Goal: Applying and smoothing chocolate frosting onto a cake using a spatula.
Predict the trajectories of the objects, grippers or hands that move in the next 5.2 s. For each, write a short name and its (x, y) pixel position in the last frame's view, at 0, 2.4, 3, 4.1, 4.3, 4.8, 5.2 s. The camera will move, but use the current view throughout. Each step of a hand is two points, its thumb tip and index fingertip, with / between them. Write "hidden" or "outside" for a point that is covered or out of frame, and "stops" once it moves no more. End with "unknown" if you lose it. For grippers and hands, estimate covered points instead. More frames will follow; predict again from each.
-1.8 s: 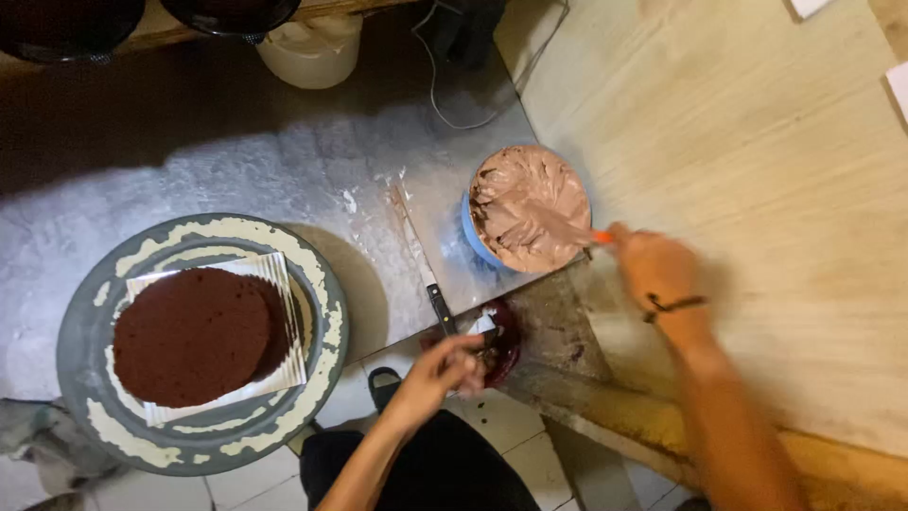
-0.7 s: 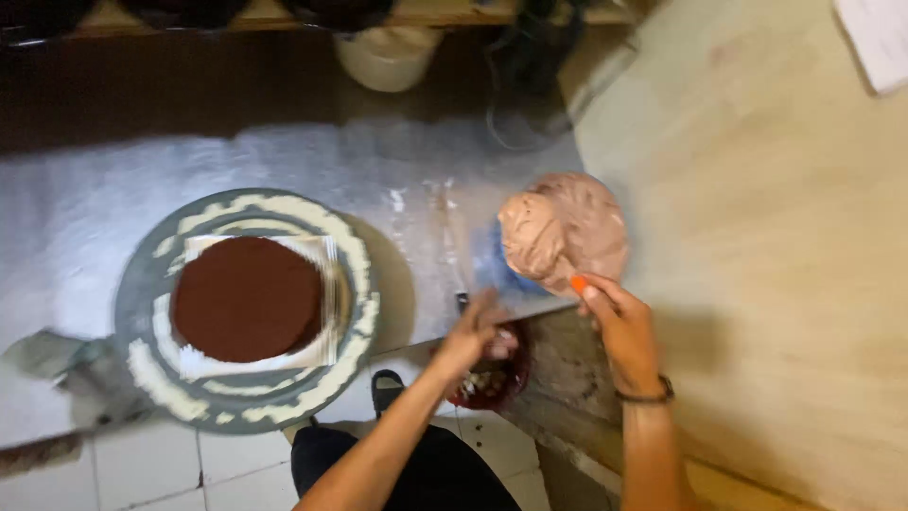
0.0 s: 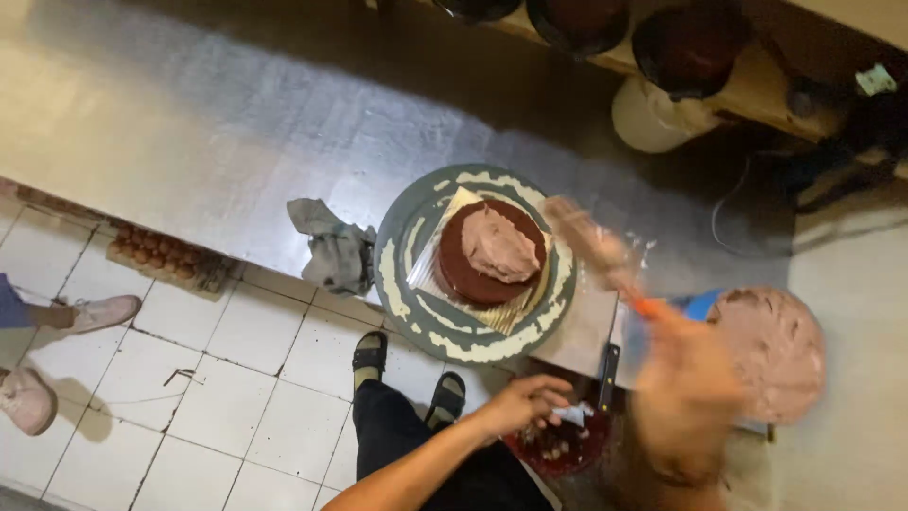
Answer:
orange-handled spatula: (627, 290) hidden (800, 378) stops
long black-handled serrated knife: (616, 324) hidden (634, 306) (647, 245) (647, 242) (555, 289) (552, 288)
green worn turntable with chocolate cake: (475, 264) (475, 264) (502, 248) (503, 235) (504, 243) (495, 247) (492, 246)
left hand: (549, 406)/(566, 389) (416, 298)/(425, 296) (404, 284)/(403, 280) (425, 238)/(399, 218) (426, 273)/(415, 263) (441, 274)/(417, 259) (430, 274)/(415, 265)
right hand: (656, 325)/(651, 310) (599, 355)/(645, 334) (604, 350)/(620, 342) (620, 313)/(623, 304) (651, 327)/(668, 292) (589, 352)/(591, 311) (586, 367)/(584, 324)

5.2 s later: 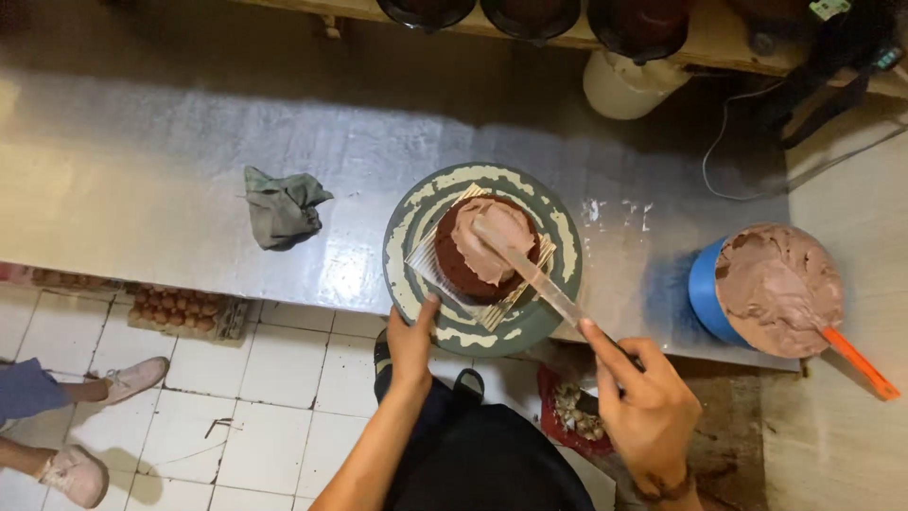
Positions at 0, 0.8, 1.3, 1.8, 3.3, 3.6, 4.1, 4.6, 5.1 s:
long black-handled serrated knife: (546, 288) (547, 302) (552, 300) (557, 297) (552, 314) (585, 305) (558, 309) (541, 321) (571, 306)
left hand: (432, 298)/(417, 291) (421, 284)/(411, 279) (453, 318)/(455, 320) (407, 288)/(414, 285) (409, 300)/(417, 296) (420, 319)/(427, 316) (406, 297)/(413, 304) (417, 318)/(425, 321) (429, 327)/(436, 327)
right hand: (598, 361)/(585, 318) (602, 372)/(585, 328) (602, 360)/(594, 317) (603, 371)/(587, 325) (599, 390)/(578, 346) (603, 383)/(603, 339) (597, 390)/(583, 344) (583, 396)/(573, 353) (596, 386)/(594, 342)

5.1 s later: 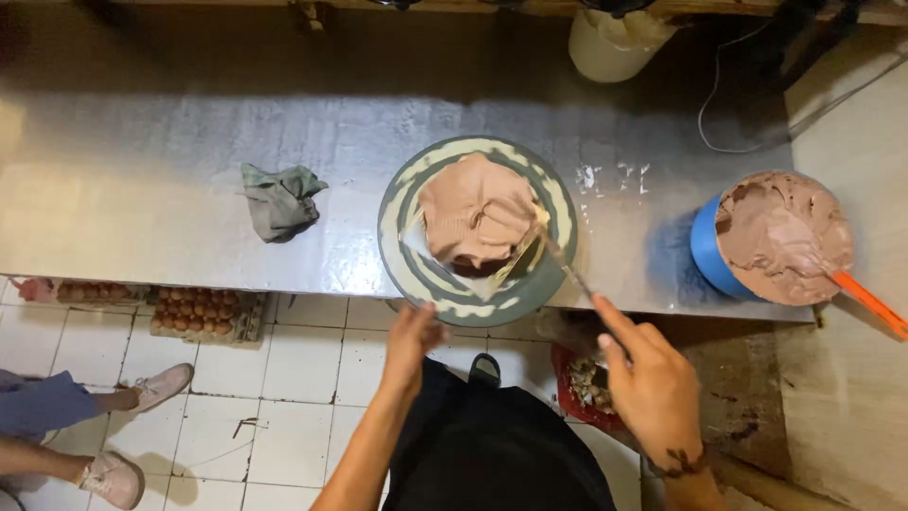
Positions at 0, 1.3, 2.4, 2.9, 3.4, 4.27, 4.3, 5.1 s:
long black-handled serrated knife: (565, 265) (599, 208) (651, 225) (543, 245) (532, 263) (525, 260) stops
left hand: (429, 304)/(437, 304) (410, 195)/(408, 178) (539, 359)/(558, 352) (407, 285)/(417, 288) (453, 316)/(463, 325) (441, 302)/(453, 310) (440, 303)/(449, 310) (460, 320)/(470, 324)
right hand: (596, 343)/(591, 299) (543, 279)/(549, 273) (596, 282)/(597, 272) (590, 322)/(582, 285) (576, 337)/(564, 297) (565, 337)/(557, 296) (564, 336)/(557, 297) (556, 338)/(550, 296)

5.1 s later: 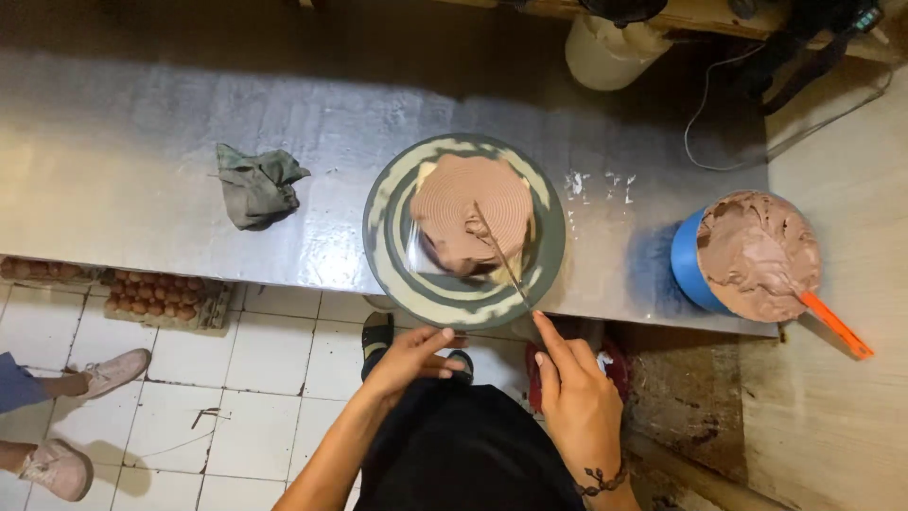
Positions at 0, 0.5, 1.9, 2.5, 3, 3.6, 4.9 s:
long black-handled serrated knife: (514, 275) (508, 276) (810, 408) (795, 355) (798, 338) (625, 195) (543, 189)
green worn turntable with chocolate cake: (464, 231) (463, 231) (484, 240) (484, 240) (484, 240) (445, 245) (452, 245)
left hand: (442, 325)/(450, 328) (421, 308)/(427, 312) (583, 393)/(589, 384) (693, 336)/(676, 272) (609, 388)/(614, 350) (420, 320)/(436, 307) (415, 329)/(425, 313)
right hand: (543, 355)/(540, 312) (536, 355)/(533, 311) (815, 468)/(845, 460) (837, 384)/(832, 375) (810, 378)/(805, 368) (694, 191)/(673, 171) (610, 188)/(569, 161)

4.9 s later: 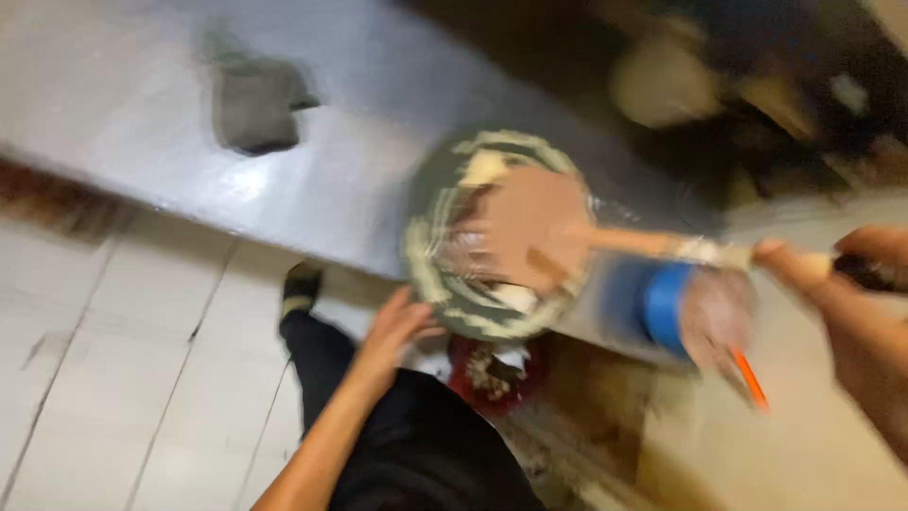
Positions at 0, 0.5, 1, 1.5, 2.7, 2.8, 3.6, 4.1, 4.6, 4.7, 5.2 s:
long black-handled serrated knife: (702, 251) (726, 386) (664, 366) (715, 273) (491, 201) (462, 191) (472, 203) (483, 167) (485, 173) (488, 219) (650, 212)
green worn turntable with chocolate cake: (499, 236) (515, 225) (518, 220) (498, 218) (485, 235) (484, 234) (484, 230) (487, 226) stops
left hand: (419, 307)/(418, 285) (409, 294)/(413, 275) (412, 293)/(418, 280) (409, 273)/(404, 250) (465, 324)/(468, 312) (467, 321)/(470, 313) (449, 282)/(450, 272) (461, 284)/(461, 278) (476, 298)/(475, 290) (466, 290)/(465, 282) (434, 280)/(432, 274)
right hand: (791, 287)/(760, 243) (740, 400)/(734, 386) (667, 391)/(663, 378) (778, 316)/(765, 287) (532, 178)/(516, 158) (520, 209)/(515, 184) (523, 201)/(523, 170) (542, 179)/(531, 146) (538, 183)/(535, 154) (552, 224)/(536, 188) (746, 249)/(708, 205)

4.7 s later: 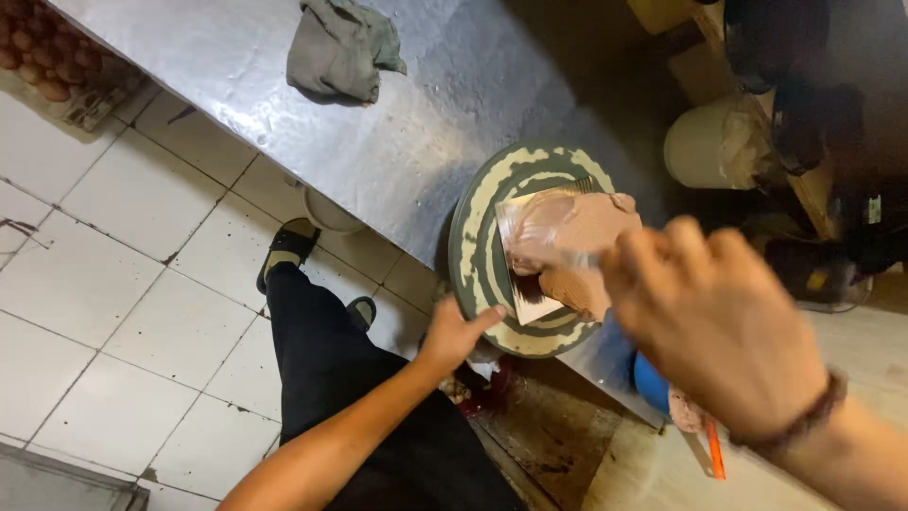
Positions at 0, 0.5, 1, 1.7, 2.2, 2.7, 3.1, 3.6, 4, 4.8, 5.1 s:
long black-handled serrated knife: (582, 258) (736, 296) (703, 434) (676, 453) (641, 305) (554, 228) (560, 274) (562, 268) (561, 265) (574, 190) (562, 269)
green worn turntable with chocolate cake: (536, 248) (534, 251) (516, 234) (510, 228) (528, 238) stops
left hand: (501, 311)/(498, 301) (471, 291)/(467, 284) (460, 288)/(456, 277) (463, 295)/(456, 297) (478, 289)/(478, 282) (479, 293)/(479, 285) (480, 290)/(480, 280) (474, 266)/(473, 257) (477, 283)/(478, 275) (486, 314)/(490, 312) (475, 296)/(483, 286)
right hand: (649, 283)/(640, 244) (823, 357)/(799, 307) (716, 462)/(714, 448) (683, 478)/(677, 461) (733, 373)/(689, 304) (632, 241)/(594, 210) (622, 285)/(618, 250) (635, 282)/(630, 248) (621, 280)/(612, 240) (647, 223)/(610, 191) (621, 283)/(613, 247)

